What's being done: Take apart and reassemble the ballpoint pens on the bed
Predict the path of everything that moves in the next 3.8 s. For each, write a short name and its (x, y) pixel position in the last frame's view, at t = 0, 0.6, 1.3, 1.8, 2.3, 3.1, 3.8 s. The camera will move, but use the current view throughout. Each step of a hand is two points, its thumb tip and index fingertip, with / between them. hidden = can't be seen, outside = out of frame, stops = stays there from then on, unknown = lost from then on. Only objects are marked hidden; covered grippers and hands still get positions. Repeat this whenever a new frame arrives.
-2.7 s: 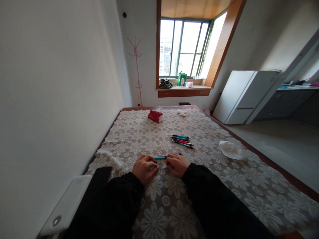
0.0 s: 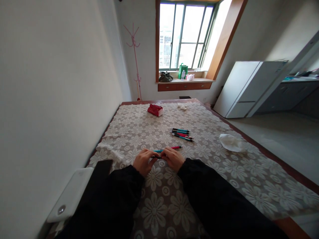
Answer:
blue ballpoint pen: (158, 151) (158, 151) (158, 151) (160, 152) (160, 151) (148, 144) (152, 145)
left hand: (156, 159)/(158, 156) (156, 159)/(157, 156) (115, 167)/(117, 167) (153, 153)/(154, 152) (152, 152)/(154, 152) (140, 151)/(147, 148) (141, 153)/(150, 149)
right hand: (163, 157)/(162, 157) (162, 162)/(162, 161) (167, 157)/(166, 159) (170, 151)/(169, 151) (177, 145)/(173, 145) (177, 148)/(173, 147) (180, 145)/(176, 140)

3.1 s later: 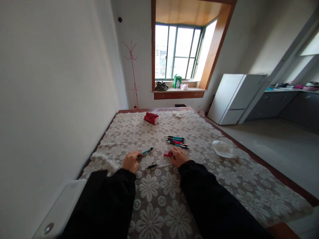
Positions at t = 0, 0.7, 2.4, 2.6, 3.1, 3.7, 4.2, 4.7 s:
blue ballpoint pen: (145, 153) (148, 153) (148, 154) (148, 154) (148, 154) (148, 154) (144, 154) (132, 148)
bunch of ballpoint pens: (177, 141) (177, 141) (125, 145) (129, 152) (133, 153) (135, 151) (128, 154) (128, 154)
right hand: (172, 156)/(168, 155) (176, 152)/(172, 147) (128, 152)/(128, 141) (144, 154)/(143, 144) (170, 151)/(167, 148) (172, 152)/(170, 150) stops

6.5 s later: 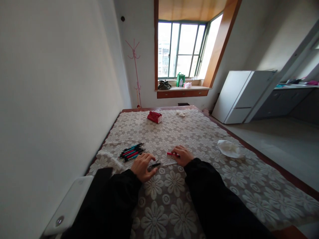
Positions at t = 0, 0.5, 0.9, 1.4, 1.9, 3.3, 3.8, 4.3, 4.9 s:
red pen barrel: (173, 155) (173, 155) (173, 155) (171, 158) (177, 152) (183, 151) stops
black pen grip with tip: (156, 165) (156, 164) (153, 160) (152, 158) (151, 158) hidden hidden hidden (151, 158)
thin white ink refill: (170, 164) (170, 164) (170, 164) (170, 164) (170, 164) (163, 163) stops
left hand: (155, 169)/(156, 162) (154, 166)/(155, 164) (150, 161)/(152, 159) (149, 160)/(151, 158) (149, 160)/(150, 159) (156, 163)/(157, 163) (158, 164)/(159, 164) (158, 164)/(158, 165) (152, 159)/(154, 156)
right hand: (173, 155)/(172, 156) (173, 157)/(170, 158) (185, 149)/(179, 148) (173, 156)/(171, 156) (179, 153)/(176, 152) (168, 161)/(168, 162) (165, 163)/(165, 164) (168, 159)/(165, 158) (169, 158)/(167, 157)

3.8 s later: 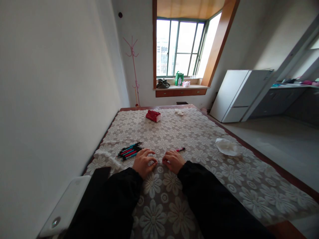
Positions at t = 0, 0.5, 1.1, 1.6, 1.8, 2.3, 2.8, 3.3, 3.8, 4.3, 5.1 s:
red pen barrel: (179, 150) (179, 150) (179, 150) (179, 150) (179, 150) (179, 150) (177, 150) (171, 154) (173, 151) (176, 145) (178, 145)
left hand: (156, 163)/(157, 163) (156, 163)/(157, 164) (150, 158)/(152, 155) (151, 160)/(153, 158) (152, 161)/(154, 159) (154, 163)/(156, 161) (152, 159)/(154, 157) (152, 160)/(154, 158) stops
right hand: (163, 162)/(163, 162) (166, 158)/(164, 157) (167, 157)/(166, 155) (166, 157)/(166, 158) (166, 157)/(165, 158) (162, 159)/(162, 159) (176, 151)/(174, 151) (170, 154)/(169, 155) (171, 152)/(169, 152) (177, 142)/(172, 144) (175, 145)/(174, 147)

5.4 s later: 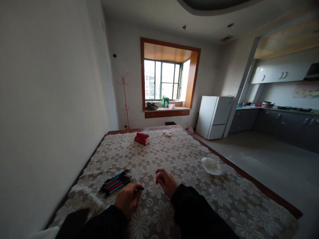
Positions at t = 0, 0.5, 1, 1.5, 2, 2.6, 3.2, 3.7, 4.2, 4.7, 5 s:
red pen barrel: (159, 179) (159, 182) (149, 191) (149, 192) (149, 190) (149, 187) (149, 186) (148, 186) (149, 185) (151, 185) (151, 186)
left hand: (140, 191)/(143, 190) (140, 191)/(142, 188) (144, 195)/(147, 194) (143, 195)/(146, 193) (143, 193)/(147, 189) (142, 190)/(144, 188) (140, 186)/(141, 187) (138, 185)/(133, 198) (139, 187)/(136, 197) (136, 185)/(130, 199) (139, 187)/(137, 195)
right hand: (159, 180)/(156, 178) (158, 184)/(156, 183) (150, 193)/(147, 193) (150, 193)/(148, 192) (150, 192)/(150, 189) (151, 190)/(152, 187) (154, 184)/(155, 186) (154, 184)/(153, 183) (155, 184)/(155, 184) (158, 181)/(160, 186) (158, 179)/(163, 188)

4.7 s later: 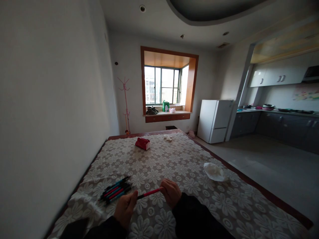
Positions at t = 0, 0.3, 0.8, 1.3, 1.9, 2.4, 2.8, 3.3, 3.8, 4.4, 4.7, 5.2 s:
red pen barrel: (153, 192) (153, 192) (152, 189) (151, 195) (152, 192) (153, 192) (153, 189) (171, 172) stops
black pen grip with tip: (141, 197) (142, 194) (142, 194) (141, 196) (144, 194) (146, 197) (145, 195) (165, 168) (169, 166) stops
blue ballpoint pen: hidden hidden hidden hidden hidden hidden hidden hidden (129, 188) (144, 194) (147, 192) (148, 196)
left hand: (137, 192)/(131, 207) (140, 194)/(138, 202) (138, 192)/(133, 207) (138, 192)/(133, 206) (140, 195)/(140, 201) (143, 199)/(141, 207) (144, 199)/(143, 199) (125, 197)/(130, 186) (126, 194)/(132, 183) (140, 193)/(136, 192) (143, 198)/(142, 194) (142, 200)/(143, 197)
right hand: (160, 188)/(161, 193) (160, 185)/(164, 195) (159, 186)/(161, 192) (155, 198)/(157, 196) (155, 191)/(156, 192) (163, 181)/(154, 190) (162, 178)/(155, 186) (176, 176)/(175, 175) (172, 176)/(174, 177) (155, 202)/(153, 193) (159, 192)/(157, 192) (156, 195)/(157, 198)

